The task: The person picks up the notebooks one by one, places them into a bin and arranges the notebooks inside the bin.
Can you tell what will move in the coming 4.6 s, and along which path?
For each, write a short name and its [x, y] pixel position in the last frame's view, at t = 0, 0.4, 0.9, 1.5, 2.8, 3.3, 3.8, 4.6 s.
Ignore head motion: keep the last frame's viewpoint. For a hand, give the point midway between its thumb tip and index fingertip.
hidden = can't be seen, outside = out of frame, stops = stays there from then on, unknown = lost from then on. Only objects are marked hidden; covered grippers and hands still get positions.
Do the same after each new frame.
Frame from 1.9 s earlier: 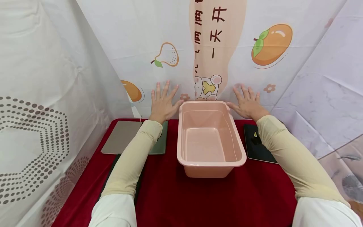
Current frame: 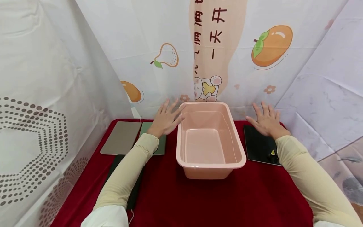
right hand: [250, 110] [255, 114] [258, 120] [262, 125] [271, 138] [274, 142] [272, 144] [273, 145]

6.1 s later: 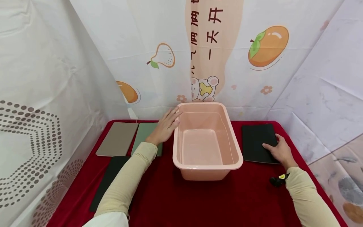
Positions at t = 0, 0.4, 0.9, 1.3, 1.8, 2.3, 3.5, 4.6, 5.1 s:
black notebook: [260, 144] [261, 143] [262, 137] [264, 132] [264, 127] [264, 123] [262, 114] [250, 109] [244, 108]
right hand: [272, 139] [273, 138] [275, 132] [276, 128] [277, 122] [276, 118] [274, 106] [263, 100] [255, 99]

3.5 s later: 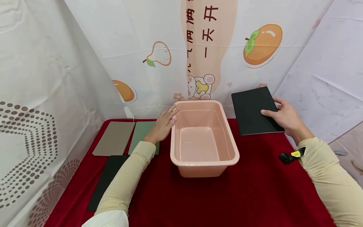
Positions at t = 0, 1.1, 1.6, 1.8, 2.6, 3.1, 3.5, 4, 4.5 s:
black notebook: [257, 111] [245, 107] [240, 105] [236, 105] [219, 105] [211, 108] [206, 112] [202, 116] [200, 122]
right hand: [269, 103] [258, 98] [250, 96] [246, 96] [230, 95] [220, 98] [215, 102] [211, 105] [205, 109]

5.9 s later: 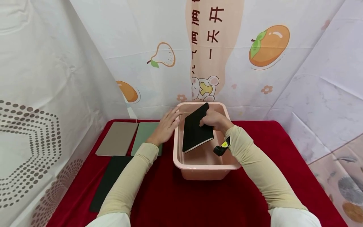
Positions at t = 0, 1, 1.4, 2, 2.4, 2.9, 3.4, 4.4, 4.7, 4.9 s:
black notebook: [197, 129] [196, 135] [196, 136] [196, 139] [199, 140] [202, 141] [204, 146] stops
right hand: [201, 118] [201, 123] [202, 123] [202, 126] [205, 125] [204, 128] [203, 128] [191, 112] [195, 111] [197, 108]

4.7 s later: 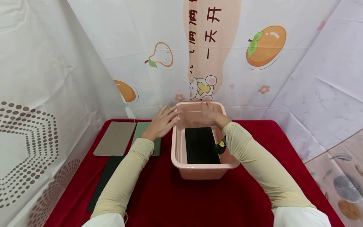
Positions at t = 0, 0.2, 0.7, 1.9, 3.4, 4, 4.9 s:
right hand: [193, 111] [195, 108] [199, 105] [215, 117] [217, 124] [218, 124] [220, 121]

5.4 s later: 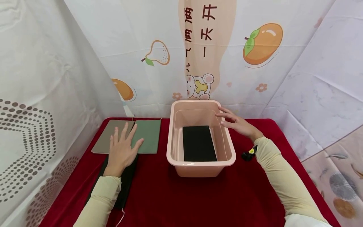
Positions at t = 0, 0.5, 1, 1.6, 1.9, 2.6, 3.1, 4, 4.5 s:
left hand: [137, 133] [131, 145] [128, 153] [118, 157] [111, 160] [107, 162] [107, 163] [108, 166] [109, 163]

